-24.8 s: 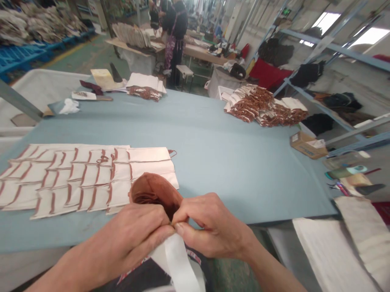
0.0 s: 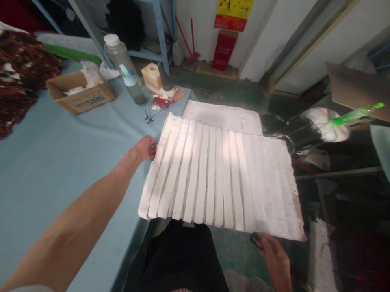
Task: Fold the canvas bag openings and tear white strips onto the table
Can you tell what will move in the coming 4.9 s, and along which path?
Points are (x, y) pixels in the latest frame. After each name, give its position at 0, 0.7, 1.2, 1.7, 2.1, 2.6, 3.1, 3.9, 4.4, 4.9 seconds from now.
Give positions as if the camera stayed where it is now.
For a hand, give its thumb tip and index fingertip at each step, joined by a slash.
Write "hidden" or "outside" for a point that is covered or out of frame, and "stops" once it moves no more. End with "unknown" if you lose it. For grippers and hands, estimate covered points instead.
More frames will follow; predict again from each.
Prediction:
bunch of white fabric strips: (155, 166) (155, 166) (155, 166) (156, 171) (156, 176) (153, 179) (153, 177) (149, 179) (153, 185) (149, 178)
left hand: (153, 137)/(155, 140) (117, 229)/(128, 231) (141, 229)/(144, 220) (134, 225)/(143, 217) (137, 227)/(140, 227) (136, 226)/(138, 228) (129, 213)/(129, 224) (119, 209)/(114, 224) (115, 206)/(109, 222) (115, 212)/(113, 223)
right hand: (261, 236)/(261, 235) (216, 280)/(216, 280) (223, 287)/(225, 283) outside (171, 265)/(178, 264) (152, 249)/(158, 250) (145, 236)/(146, 233) (147, 212)/(147, 211) (143, 201)/(143, 200) (138, 200)/(142, 197)

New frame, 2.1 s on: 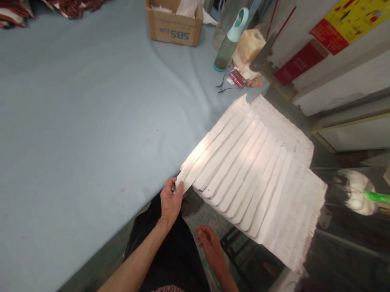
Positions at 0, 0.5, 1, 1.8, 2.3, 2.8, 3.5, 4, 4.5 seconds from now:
bunch of white fabric strips: (206, 144) (203, 145) (204, 144) (204, 144) (203, 150) (203, 142) (207, 138) (214, 132) (219, 131)
left hand: (181, 180)/(181, 181) (181, 179)/(180, 181) (180, 163)/(178, 173) (180, 154)/(173, 165) (176, 149)/(169, 160) (182, 155)/(172, 163) (184, 171)/(178, 171) (202, 133)/(196, 146) (202, 133)/(201, 147)
right hand: (197, 229)/(195, 231) (191, 207)/(189, 210) (196, 193)/(192, 190) (207, 173)/(201, 172) (201, 160)/(197, 159) (194, 156)/(193, 156) (196, 151)/(195, 157) (202, 145)/(198, 151) unknown

